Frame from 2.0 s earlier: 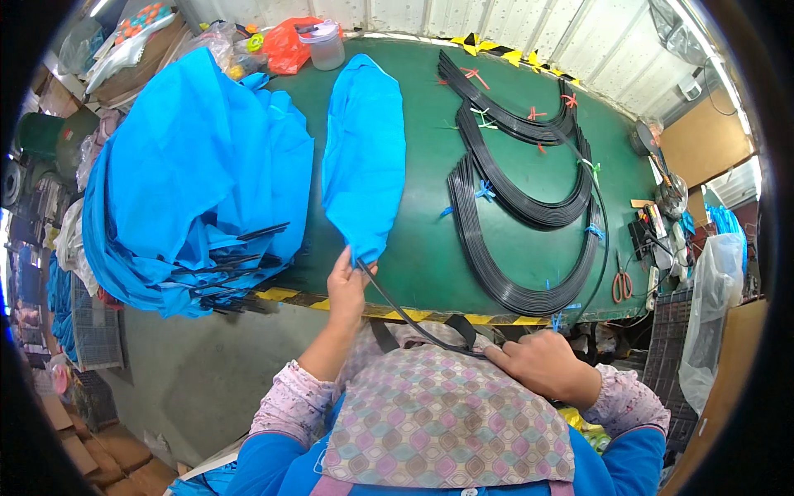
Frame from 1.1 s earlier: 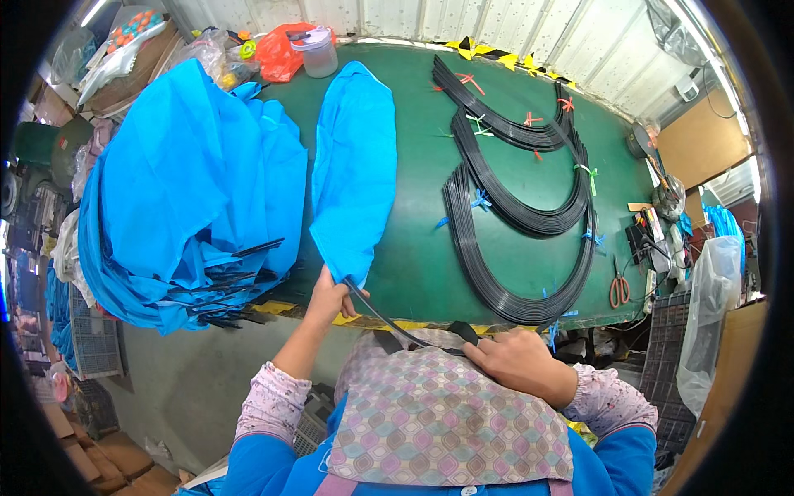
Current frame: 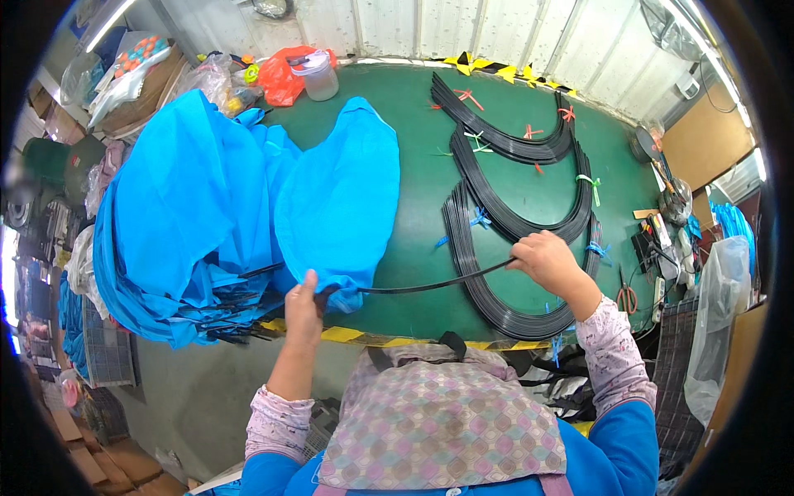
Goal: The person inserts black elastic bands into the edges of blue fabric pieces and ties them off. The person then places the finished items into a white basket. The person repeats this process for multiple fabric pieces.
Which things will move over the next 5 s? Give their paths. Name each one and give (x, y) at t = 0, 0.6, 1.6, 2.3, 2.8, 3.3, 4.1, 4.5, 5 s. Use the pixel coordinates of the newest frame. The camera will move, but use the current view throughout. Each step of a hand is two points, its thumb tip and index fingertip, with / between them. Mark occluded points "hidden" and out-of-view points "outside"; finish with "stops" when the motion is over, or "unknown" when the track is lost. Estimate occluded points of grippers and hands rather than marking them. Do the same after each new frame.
blue fabric piece: (339, 205) (362, 237) (358, 196) (397, 217) (390, 243) (357, 243) (367, 237) (388, 247) (393, 216)
thin black curved strip: (403, 290) (371, 328) hidden hidden hidden hidden hidden hidden hidden
thin black curved strip: hidden hidden (547, 301) (522, 315) (455, 339) (425, 327) (356, 307) hidden hidden
left hand: (334, 272)/(346, 292) (457, 346)/(427, 348) (405, 228)/(406, 237) (476, 255)/(468, 270) (371, 248)/(363, 274) (325, 226)/(326, 255) (327, 284)/(324, 285) (462, 261)/(445, 262) (479, 273)/(466, 264)
right hand: (491, 274)/(500, 266) (476, 365)/(471, 352) (518, 295)/(513, 276) (501, 309)/(502, 288) (509, 335)/(504, 329) (484, 338)/(489, 329) (458, 291)/(457, 283) (505, 268)/(499, 260) (488, 160)/(493, 143)

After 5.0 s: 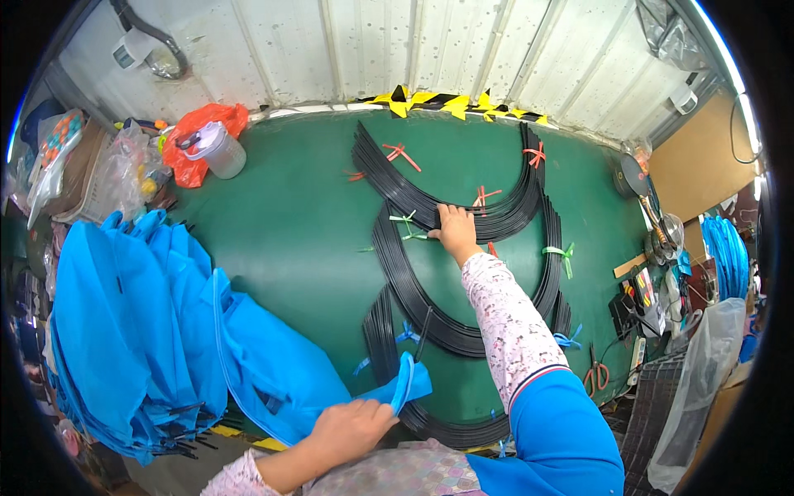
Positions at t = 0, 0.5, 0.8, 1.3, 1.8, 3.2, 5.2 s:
blue fabric piece: (292, 370) (312, 389) (278, 425) (251, 474) (220, 492) (283, 424) (259, 401)
thin black curved strip: hidden (447, 328) (475, 416) (470, 444) (418, 447) (260, 423) (232, 395)
left hand: (394, 426)/(378, 420) (337, 396)/(330, 390) (283, 387)/(281, 380) (262, 428)/(268, 414) (351, 472)/(338, 471) (284, 433)/(286, 435) (273, 409)/(281, 397)
right hand: (431, 232)/(437, 210) (425, 314)/(419, 296) (432, 429)/(418, 418) (428, 453)/(426, 443) (409, 462)/(405, 453) (403, 450)/(412, 445) (395, 462)/(393, 446)

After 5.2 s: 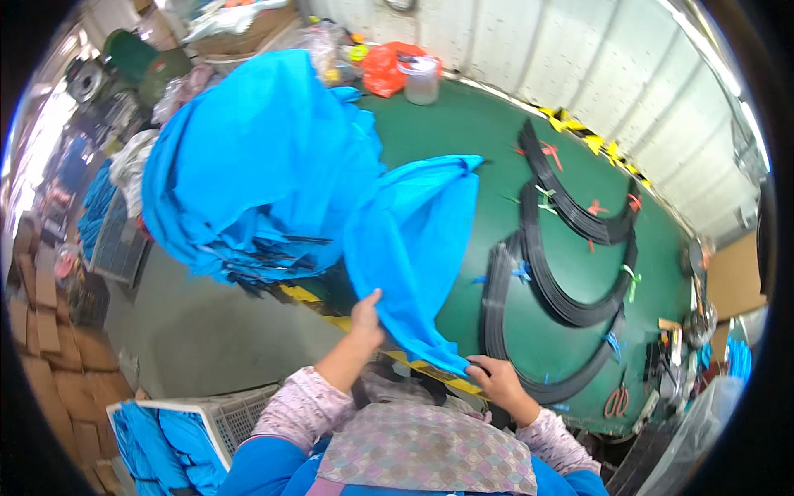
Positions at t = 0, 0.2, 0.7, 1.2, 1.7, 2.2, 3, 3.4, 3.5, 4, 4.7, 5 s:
blue fabric piece: (412, 248) (402, 235) (218, 154) (223, 158) (197, 160) hidden hidden hidden hidden hidden hidden hidden
thin black curved strip: (350, 254) (356, 224) hidden hidden hidden hidden hidden hidden hidden hidden hidden hidden
bundle of blue fabric pieces: (156, 449) (156, 449) (156, 449) (156, 449) (156, 449) (156, 449) (167, 491) (179, 494) outside (157, 445) (404, 279) (425, 276)
black fabric tie strap: (164, 476) (164, 476) (164, 476) (164, 476) (164, 476) (164, 476) (172, 490) (182, 494) (183, 494) (164, 451) (402, 271) (425, 271)
left hand: (376, 286)/(380, 286) (382, 268)/(376, 254) (185, 216)/(182, 218) (200, 209)/(195, 217) (200, 198)/(178, 204) (251, 413)/(237, 409) (183, 477)/(186, 491) (191, 482)/(200, 486) (199, 485)/(208, 489) (155, 492)/(145, 476) (404, 320)/(383, 295) (416, 302)/(411, 284)
right hand: (469, 374)/(469, 362) (437, 376)/(445, 363) (358, 317)/(357, 281) (273, 275)/(262, 224) (257, 246)/(254, 196) (271, 318)/(251, 290) (280, 449)/(261, 441) (263, 478)/(253, 468) (248, 481)/(240, 465) (188, 418)/(188, 406) (424, 281)/(425, 286) (433, 293)/(459, 280)

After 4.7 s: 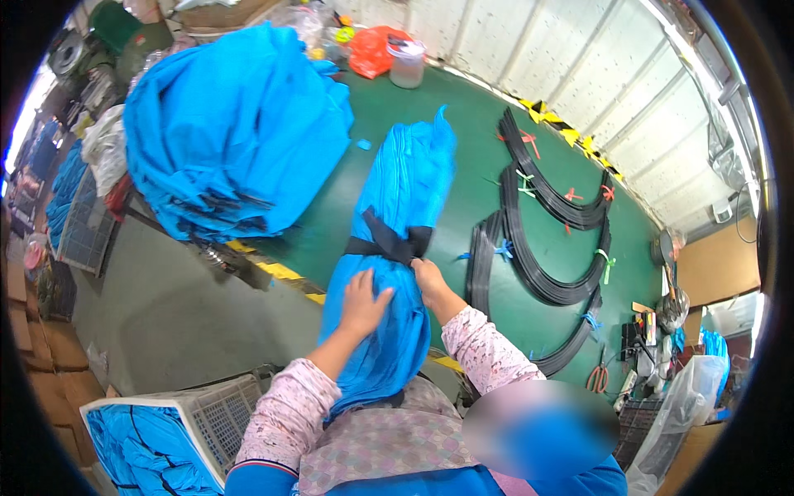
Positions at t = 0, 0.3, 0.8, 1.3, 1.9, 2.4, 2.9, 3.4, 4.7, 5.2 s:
bundle of blue fabric pieces: (391, 254) (411, 254) (408, 261) (408, 261) (408, 261) (408, 261) (408, 261) (408, 261) (398, 238) (404, 236)
black fabric tie strap: (391, 244) (416, 246) (425, 251) (424, 239) (434, 257) (408, 216) (399, 219) (568, 385) hidden hidden
left hand: (392, 296)/(369, 271) (403, 277)/(398, 259) (407, 246)/(408, 249) (388, 246)/(391, 252) (401, 245)/(395, 250) (362, 178)/(372, 177) (376, 311)/(364, 259) (348, 284)/(350, 239) (326, 249)/(325, 239) (353, 248)/(358, 237)
right hand: (408, 258)/(407, 264) (420, 268)/(445, 256) (444, 270)/(461, 263) (524, 208)/(509, 204) (457, 251)/(460, 262) (410, 263)/(424, 246) (427, 262)/(425, 269) (609, 452)/(602, 452) (386, 302)/(392, 278) (378, 271)/(409, 252)

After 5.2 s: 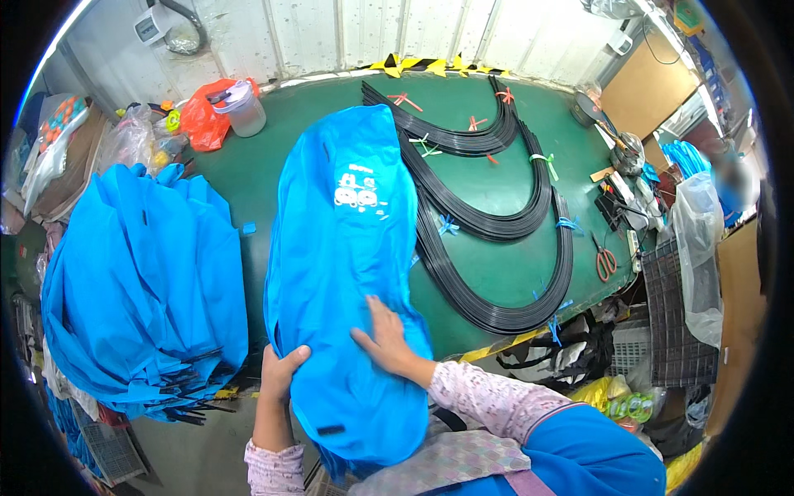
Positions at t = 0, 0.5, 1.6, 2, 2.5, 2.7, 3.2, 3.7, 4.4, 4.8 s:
bundle of blue fabric pieces: (347, 285) (310, 246) (345, 244) stops
blue fabric piece: hidden hidden (346, 277) (346, 267) (336, 269) (335, 266) (335, 263) (320, 269) (331, 273) (323, 253)
thin black curved strip: hidden hidden (608, 350) (651, 305) (644, 290) (644, 314) (485, 335) (424, 333) (301, 355) (275, 333)
left hand: (313, 349)/(308, 325) (390, 272)/(368, 269) (410, 367)/(411, 376) (396, 364)/(389, 360) (388, 380)/(367, 362) (389, 376)/(367, 358) (371, 350)/(386, 365) (374, 353)/(389, 362) (439, 334)/(424, 340) (401, 328)/(382, 329)
right hand: (350, 333)/(363, 295) (389, 315)/(376, 317) (561, 374)/(547, 359) (582, 383)/(564, 377) (571, 374)/(553, 365) (551, 399)/(533, 384) (428, 371)/(418, 360) (463, 311)/(466, 297) (477, 356)/(480, 353) (474, 240)/(475, 225)

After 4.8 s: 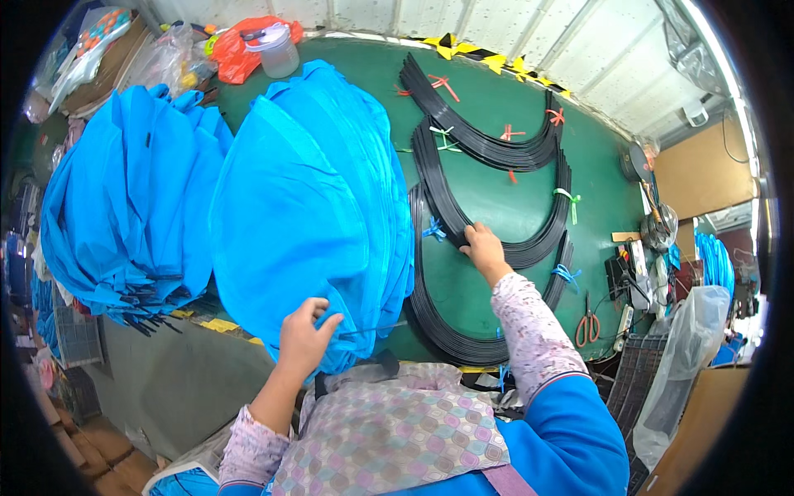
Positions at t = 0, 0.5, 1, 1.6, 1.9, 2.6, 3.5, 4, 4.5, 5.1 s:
blue fabric piece: (292, 217) (278, 216) (281, 226) (280, 263) (259, 246) (288, 232) (300, 215) (281, 223) (252, 268) (218, 273)
thin black curved strip: (486, 247) (479, 371) (463, 368) (413, 360) (374, 365) (269, 314) hidden hidden hidden hidden
thin black curved strip: hidden hidden hidden hidden hidden hidden (490, 148) (476, 192) (465, 309) (450, 315)
left hand: (341, 316)/(323, 309) (309, 236)/(314, 237) (349, 277)/(343, 300) (220, 220)/(222, 241) (266, 255)/(260, 286) (296, 303)/(298, 322) (396, 273)/(378, 268) (345, 259)/(330, 253) (254, 252)/(263, 249) (308, 313)/(296, 316)
right hand: (465, 250)/(471, 236) (452, 376)/(450, 362) (417, 366)/(416, 342) (428, 357)/(433, 355) (378, 372)/(384, 360) (364, 332)/(370, 325) (461, 157)/(474, 139) (460, 193)/(459, 171) (421, 309)/(412, 295) (394, 336)/(392, 322)

